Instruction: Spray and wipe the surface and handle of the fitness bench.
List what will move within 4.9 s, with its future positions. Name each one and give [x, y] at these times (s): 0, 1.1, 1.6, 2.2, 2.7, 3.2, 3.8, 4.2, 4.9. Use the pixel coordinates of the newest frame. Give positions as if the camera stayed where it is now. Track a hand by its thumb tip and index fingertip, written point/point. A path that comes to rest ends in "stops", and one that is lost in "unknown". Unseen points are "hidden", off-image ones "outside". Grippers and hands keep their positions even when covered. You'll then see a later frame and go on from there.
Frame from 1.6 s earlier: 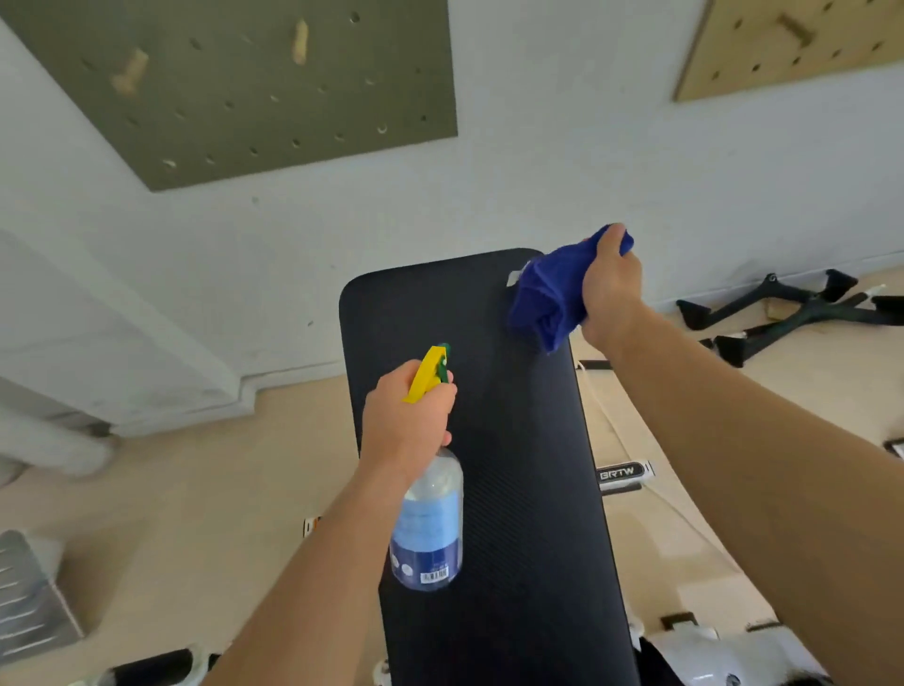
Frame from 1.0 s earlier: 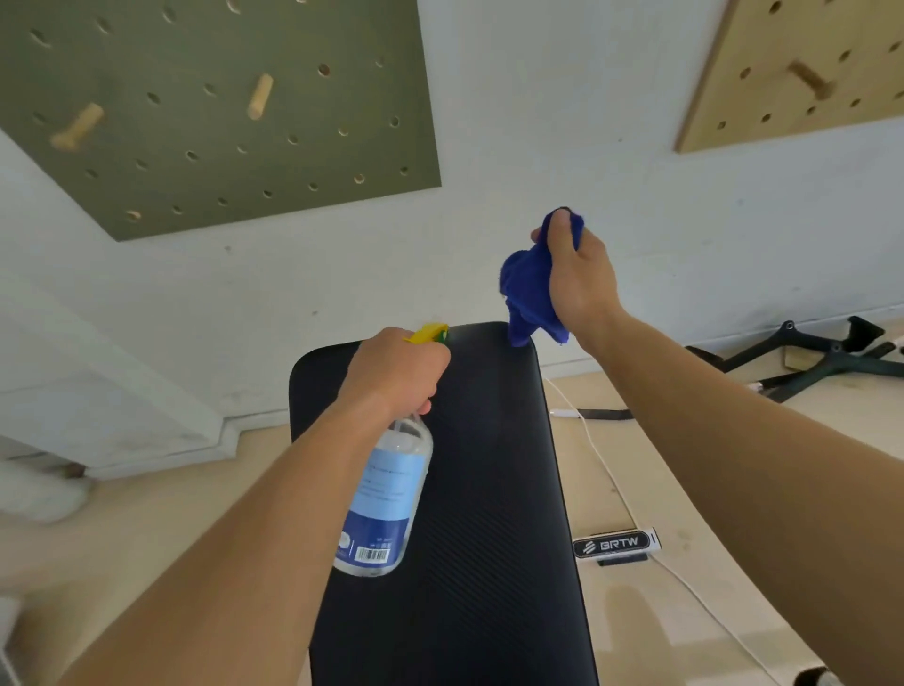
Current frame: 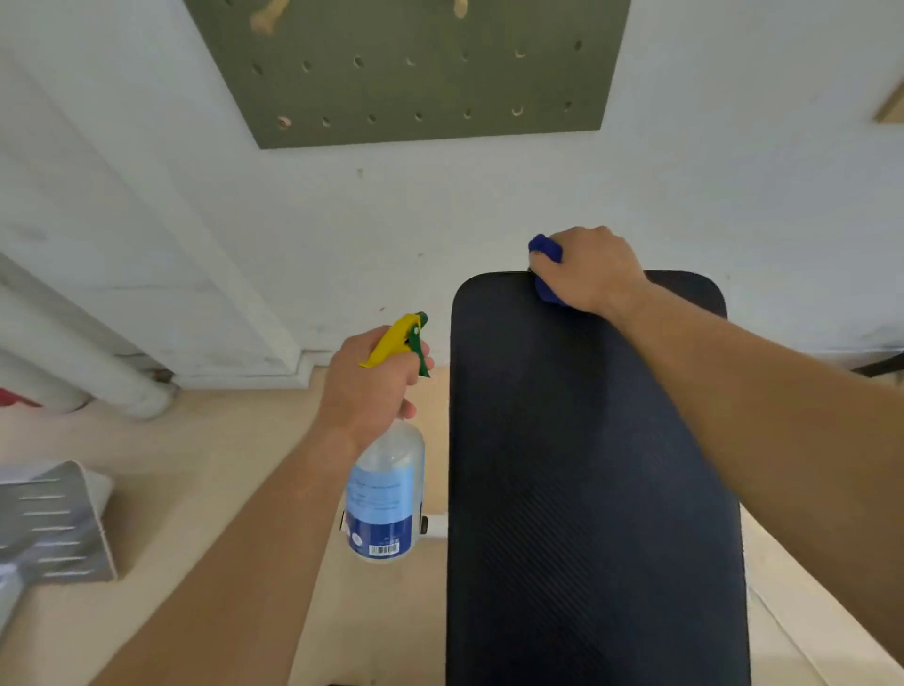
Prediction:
clear spray bottle with yellow trigger head: [386, 464] [338, 619] [340, 603] outside outside outside outside outside outside
blue towel: [551, 269] [433, 479] [437, 510] [445, 350] [423, 575] [420, 677] [391, 604] outside outside
left hand: [408, 376]/[432, 361] [360, 521]/[377, 511] [355, 521]/[377, 500] [406, 610]/[394, 636] outside outside outside outside outside
right hand: [540, 256]/[559, 279] [417, 525]/[437, 503] [425, 566]/[441, 545] [417, 375]/[441, 361] [410, 587]/[430, 568] outside/[424, 680] [377, 615]/[408, 606] outside outside

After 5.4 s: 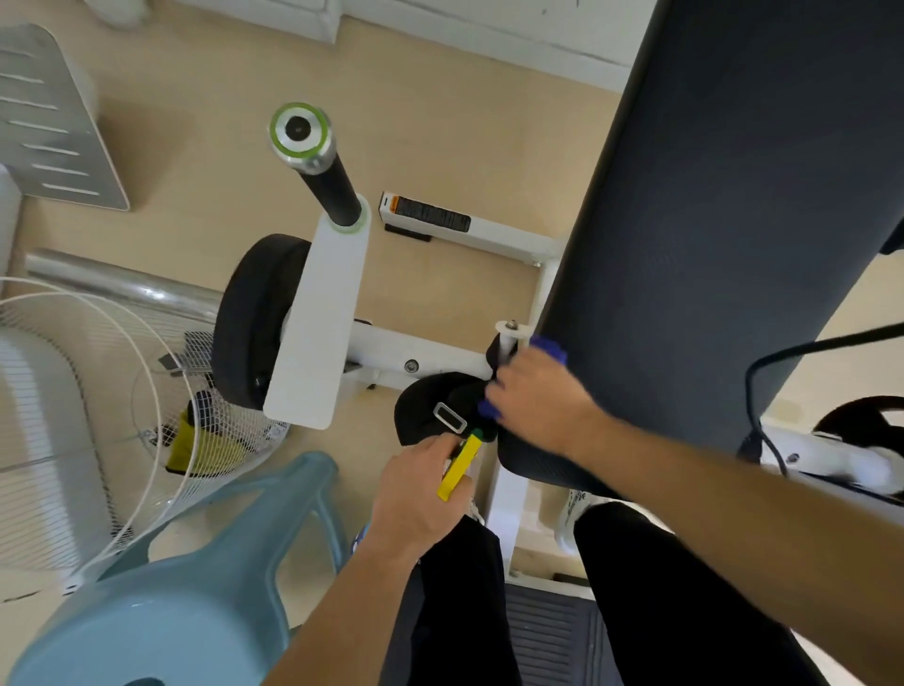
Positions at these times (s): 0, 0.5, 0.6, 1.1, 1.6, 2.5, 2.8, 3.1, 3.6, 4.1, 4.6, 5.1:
clear spray bottle with yellow trigger head: [438, 488] [395, 460] [396, 443] [352, 425] [338, 419] [320, 380] [329, 370] [331, 367] [333, 370] [330, 366] [315, 383] [335, 370]
blue towel: [514, 376] [511, 331] [499, 273] [351, 172] [334, 207] [400, 139] [324, 124] [330, 163] [294, 103] [353, 239] [323, 220] [367, 173]
left hand: [466, 472]/[459, 470] [408, 387]/[422, 368] [391, 368]/[409, 339] [323, 339]/[336, 321] [301, 345]/[315, 323] [289, 306]/[308, 279] [296, 303]/[316, 257] [300, 302]/[322, 256] [299, 308]/[319, 263] [289, 300]/[304, 247] [274, 315]/[285, 273] [297, 302]/[315, 258]
right hand: [505, 414]/[511, 402] [508, 337]/[512, 319] [488, 245]/[492, 263] [366, 153]/[361, 120] [295, 235]/[335, 176] [391, 143]/[385, 133] [282, 47]/[293, 95] [283, 144]/[317, 155] [199, 60]/[257, 105] [390, 204]/[374, 214] [353, 207]/[337, 204] [386, 156]/[380, 145]

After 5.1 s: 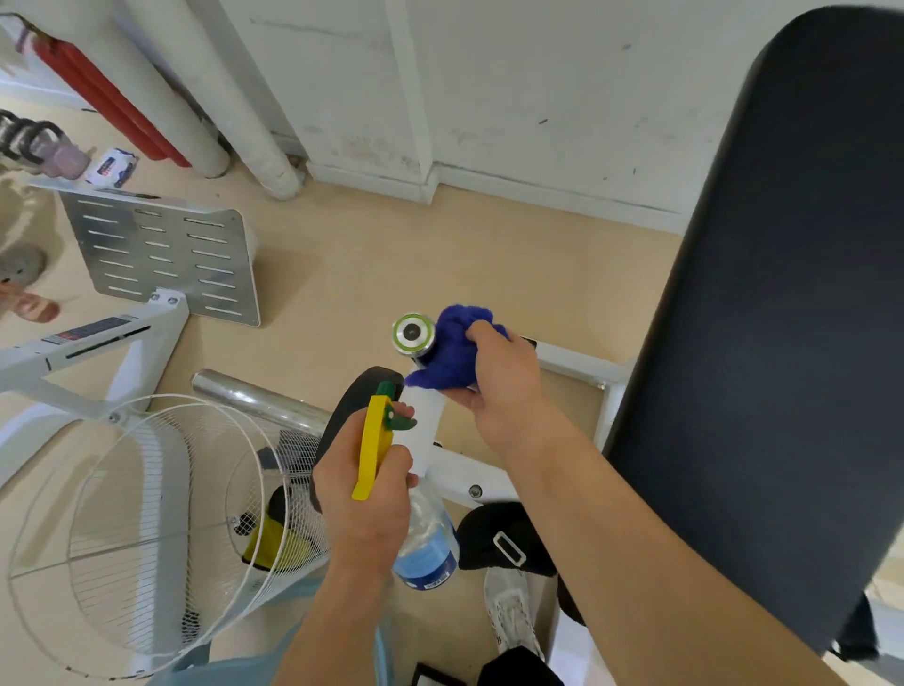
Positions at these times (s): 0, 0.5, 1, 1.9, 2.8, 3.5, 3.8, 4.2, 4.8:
clear spray bottle with yellow trigger head: [420, 515] [728, 520] outside outside outside outside outside outside outside
blue towel: [455, 348] outside outside outside outside outside outside outside outside
left hand: [397, 455]/[413, 422] [728, 451]/[753, 428] outside outside outside outside outside outside outside
right hand: [470, 338]/[466, 327] outside outside outside outside outside outside outside outside

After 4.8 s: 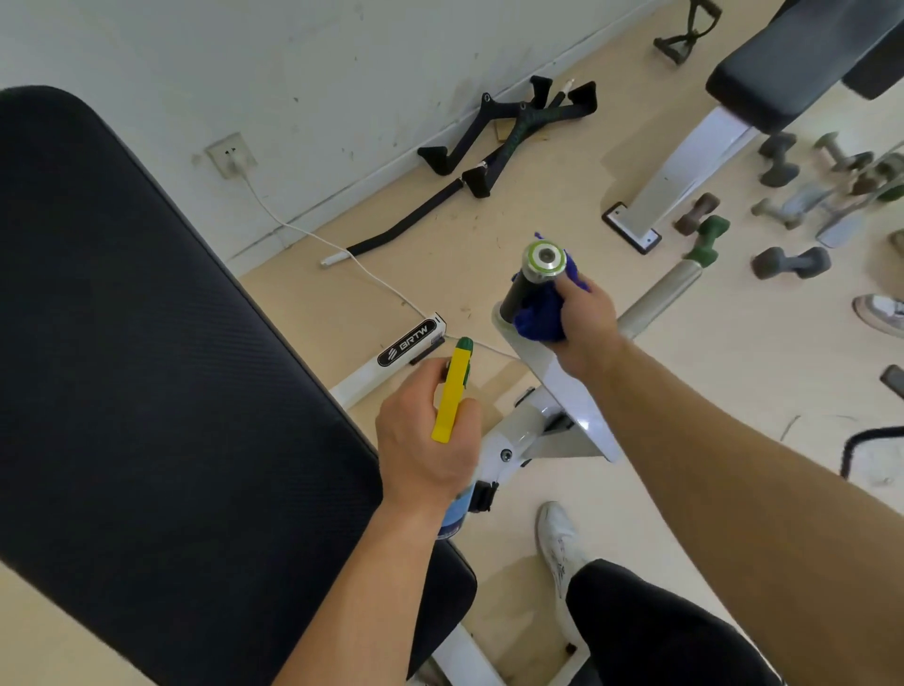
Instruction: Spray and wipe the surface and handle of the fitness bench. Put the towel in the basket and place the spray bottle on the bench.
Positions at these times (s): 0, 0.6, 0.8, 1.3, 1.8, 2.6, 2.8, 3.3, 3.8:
clear spray bottle with yellow trigger head: [452, 470] [409, 492] [259, 553] outside outside hidden hidden hidden hidden
blue towel: [544, 304] [451, 318] [283, 295] outside hidden hidden hidden outside outside
left hand: [460, 395]/[470, 389] [411, 404]/[417, 405] [244, 448]/[253, 456] outside unknown
right hand: [547, 279]/[545, 272] [466, 303]/[469, 310] [278, 280]/[275, 279] outside unknown

